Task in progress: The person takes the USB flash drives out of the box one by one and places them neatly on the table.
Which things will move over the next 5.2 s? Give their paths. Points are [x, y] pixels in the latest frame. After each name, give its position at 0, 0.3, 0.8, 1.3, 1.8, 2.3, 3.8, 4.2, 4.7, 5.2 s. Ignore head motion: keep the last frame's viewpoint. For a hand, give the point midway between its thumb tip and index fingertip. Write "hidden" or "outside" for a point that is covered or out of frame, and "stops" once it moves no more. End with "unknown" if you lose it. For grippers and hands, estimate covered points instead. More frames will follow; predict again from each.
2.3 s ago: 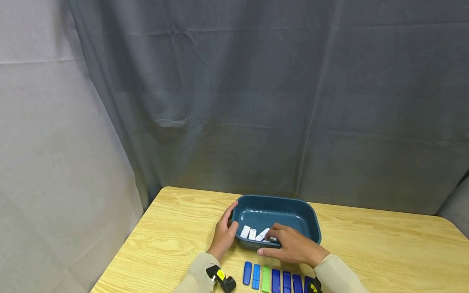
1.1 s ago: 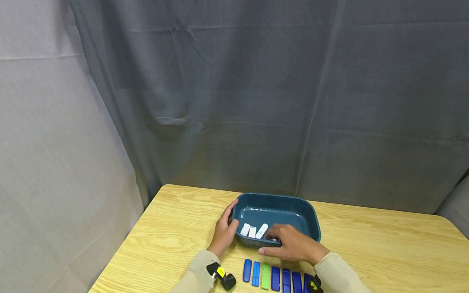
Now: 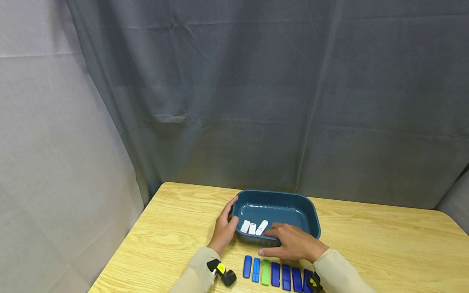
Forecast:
white rectangular USB flash drive: hidden hidden hidden hidden hidden [266, 236] [271, 232] [275, 235] [278, 249] [277, 266]
right hand: [267, 241] [267, 241] [268, 239] [268, 240] [268, 237] [269, 236] [273, 232] [276, 236] [280, 248] [278, 265]

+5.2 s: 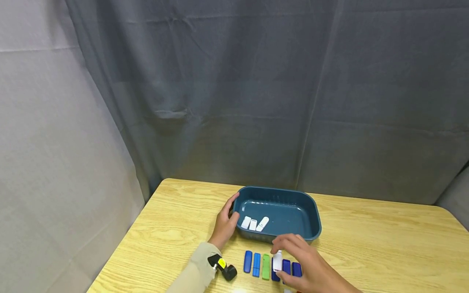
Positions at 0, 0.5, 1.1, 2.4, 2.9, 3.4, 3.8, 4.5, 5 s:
white rectangular USB flash drive: [277, 261] [278, 270] [277, 281] [278, 291] stops
right hand: [278, 260] [278, 268] [276, 280] outside outside outside outside outside [275, 291]

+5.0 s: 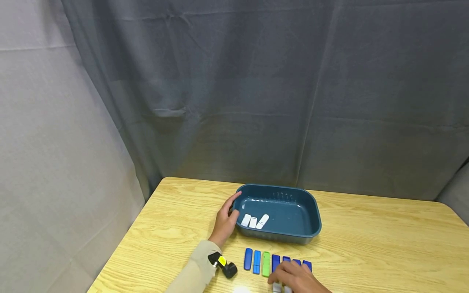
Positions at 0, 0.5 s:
right hand: [275, 289] [273, 277]

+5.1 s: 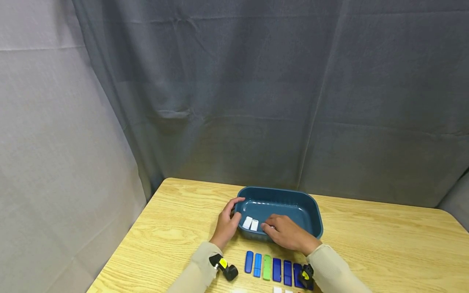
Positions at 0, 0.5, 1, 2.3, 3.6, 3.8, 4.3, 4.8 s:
white rounded USB flash drive: hidden [272, 228] [272, 226] [272, 225] [271, 219] stops
right hand: [267, 225] [267, 225] [268, 225] [269, 223] [272, 220] stops

